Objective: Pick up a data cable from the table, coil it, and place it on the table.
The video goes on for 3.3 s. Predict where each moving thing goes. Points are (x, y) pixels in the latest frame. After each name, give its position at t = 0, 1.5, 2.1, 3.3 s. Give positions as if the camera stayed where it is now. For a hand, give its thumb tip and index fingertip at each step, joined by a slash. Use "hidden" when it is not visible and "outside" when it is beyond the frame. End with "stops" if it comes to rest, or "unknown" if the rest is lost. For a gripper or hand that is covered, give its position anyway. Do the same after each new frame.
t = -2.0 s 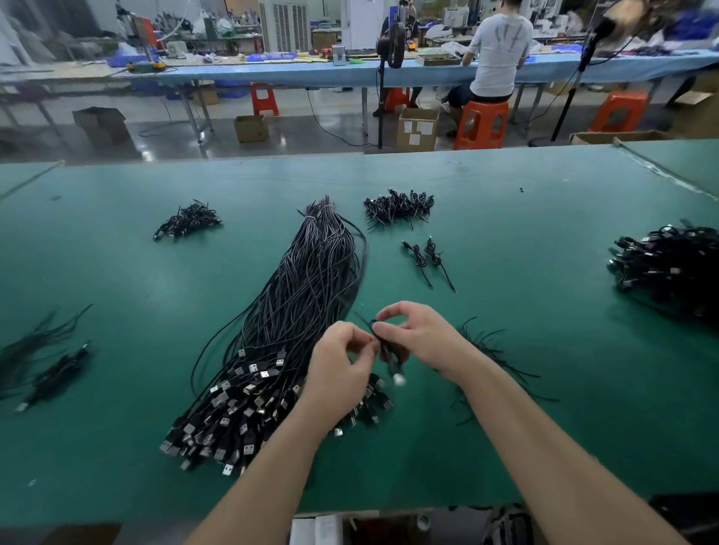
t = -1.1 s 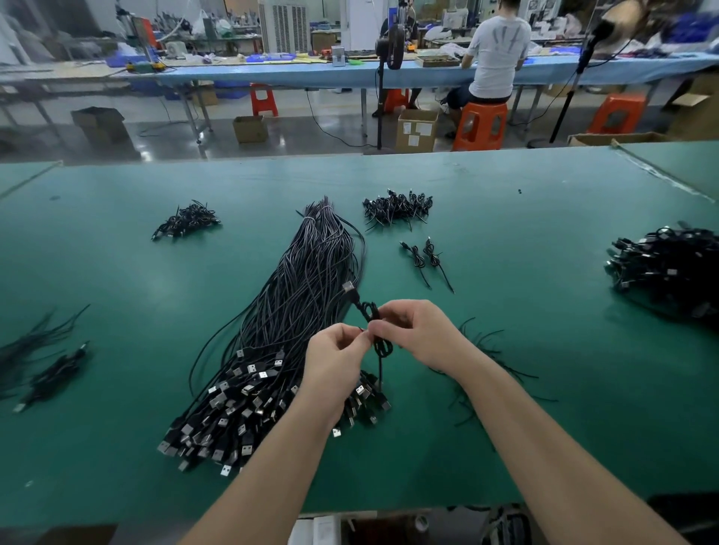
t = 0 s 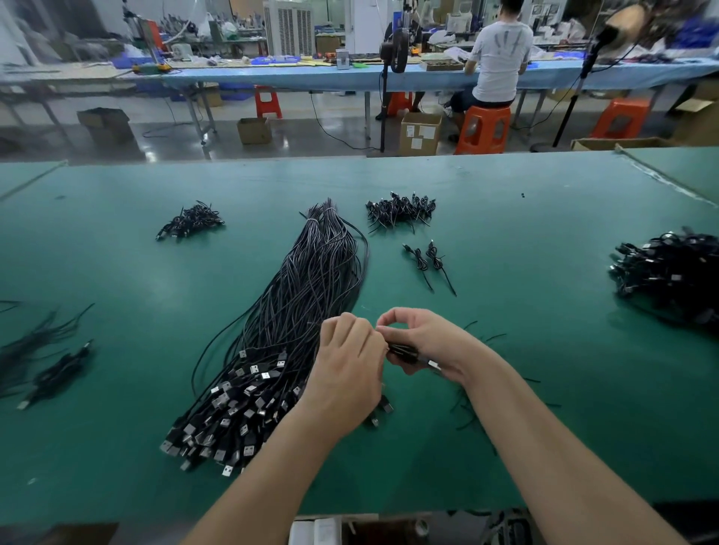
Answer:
black USB data cable: (402, 353) (382, 351) (380, 340) (377, 326)
right hand: (372, 330)/(376, 334) (369, 330)/(369, 316) (376, 341)/(360, 321) (368, 333)/(373, 339)

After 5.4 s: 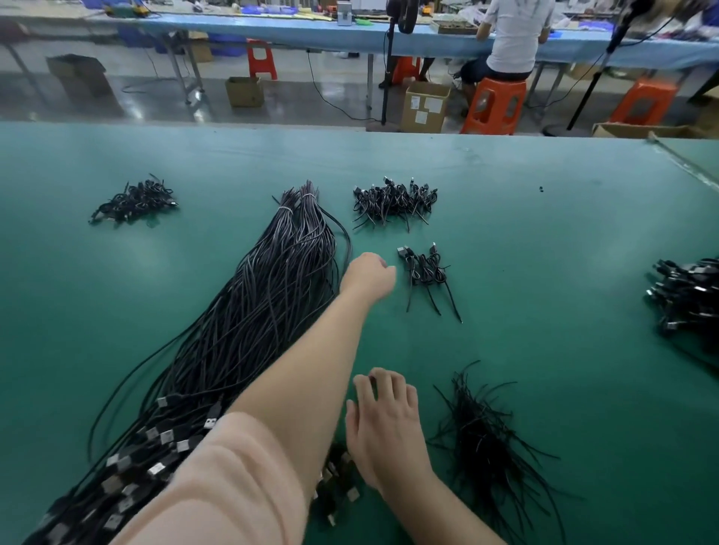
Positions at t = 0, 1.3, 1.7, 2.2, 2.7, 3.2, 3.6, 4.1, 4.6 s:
black USB data cable: hidden hidden (295, 389) (280, 393) (278, 384) (335, 350) (343, 304) (366, 247) (336, 390)
left hand: (388, 268)/(386, 278) (280, 358)/(256, 323) (279, 358)/(257, 323) (279, 358)/(257, 323) (283, 355)/(274, 307) (316, 359)/(301, 389) (261, 342)/(246, 371) (181, 308)/(174, 347) (267, 314)/(266, 252)
right hand: (358, 407)/(362, 391) (311, 398)/(328, 412) (301, 404)/(313, 419) (270, 416)/(284, 446) (277, 385)/(272, 423) (479, 238)/(472, 265) (587, 190)/(574, 213) outside (392, 268)/(384, 321)

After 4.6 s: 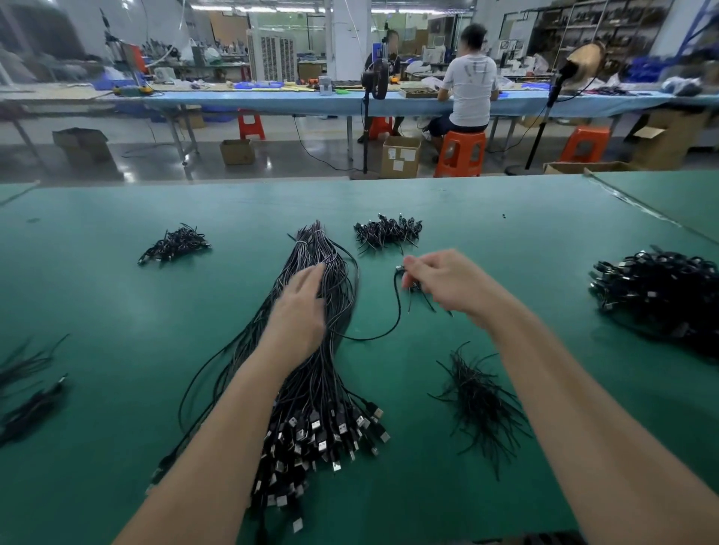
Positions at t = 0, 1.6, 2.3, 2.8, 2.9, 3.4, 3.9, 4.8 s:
black USB data cable: (376, 337) (366, 346) (345, 345) (335, 339) (335, 336) (331, 334) (332, 336) (350, 372)
left hand: (319, 302)/(316, 260) (377, 314)/(407, 338) (343, 338)/(359, 334) (316, 314)/(339, 307) (314, 312)/(337, 307) (314, 296)/(340, 295) (319, 295)/(344, 289) (365, 353)/(392, 363)
right hand: (405, 256)/(403, 290) (362, 309)/(367, 292) (361, 310)/(355, 302) (359, 341)/(353, 334) (354, 344)/(346, 341) (338, 359)/(332, 370) (340, 363)/(337, 371) (369, 321)/(360, 318)

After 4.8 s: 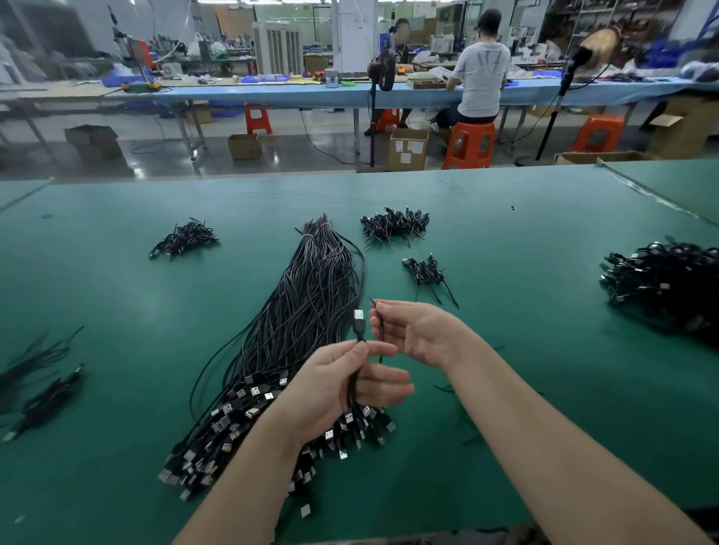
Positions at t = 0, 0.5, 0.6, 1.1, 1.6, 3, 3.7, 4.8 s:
black USB data cable: (356, 362) (358, 334) (350, 332) (328, 334) (334, 334) (337, 342) (361, 354) (375, 360)
left hand: (371, 343)/(397, 353) (361, 336)/(381, 334) (353, 331)/(374, 324) (311, 317)/(331, 313) (319, 294)/(345, 292) (322, 313)/(339, 314) (358, 323)/(384, 330) (379, 348)/(366, 353)
right hand: (374, 312)/(366, 310) (375, 284)/(363, 292) (378, 283)/(367, 290) (358, 336)/(346, 337) (350, 359)/(342, 368) (343, 359)/(347, 357) (349, 368)/(344, 343) (374, 374)/(381, 390)

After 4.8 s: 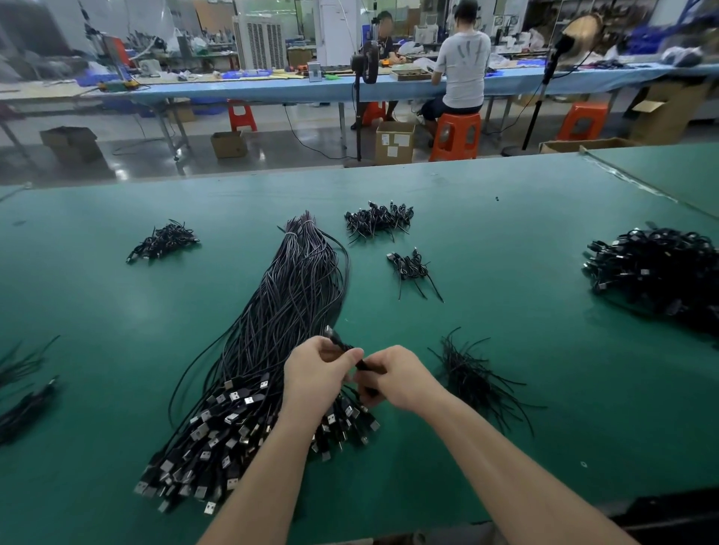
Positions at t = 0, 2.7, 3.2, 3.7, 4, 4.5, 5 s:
black USB data cable: (355, 360) hidden hidden (373, 371) (373, 379) (365, 368) (355, 361)
left hand: (359, 348)/(346, 353) (364, 371)/(372, 374) (365, 380)/(370, 384) (367, 378)/(367, 377) (369, 393)/(386, 358) (363, 377)/(368, 373) (354, 369)/(363, 371)

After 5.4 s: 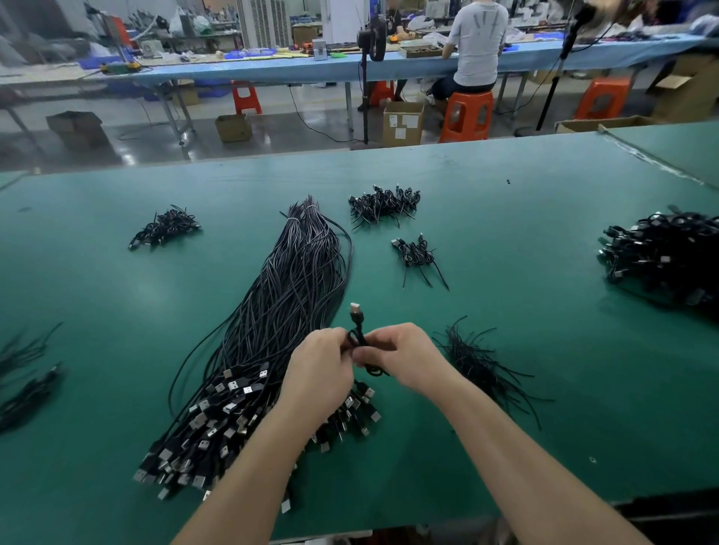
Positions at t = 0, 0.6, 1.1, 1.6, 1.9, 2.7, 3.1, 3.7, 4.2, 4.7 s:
black USB data cable: (362, 346) (366, 349) (369, 354) (371, 360) (365, 355) (370, 355) (368, 362) (360, 355) (365, 337) (358, 343)
black twist tie: (353, 349) (361, 353) (363, 359) (364, 365) (356, 361) (358, 351) (361, 361) (351, 358) (350, 339) (351, 345)
left hand: (347, 347)/(350, 357) (353, 349)/(359, 357) (359, 354)/(360, 361) (360, 364)/(364, 370) (353, 356)/(356, 362) (347, 352)/(355, 348) (357, 360)/(354, 366) (347, 355)/(352, 362) (337, 337)/(341, 338) (347, 344)/(352, 354)
right hand: (351, 351)/(352, 355) (362, 351)/(358, 351) (362, 361)/(355, 350) (361, 369)/(360, 362) (351, 365)/(357, 358) (363, 356)/(360, 352) (361, 367)/(358, 362) (352, 361)/(351, 347) (364, 327)/(349, 362) (352, 343)/(342, 335)

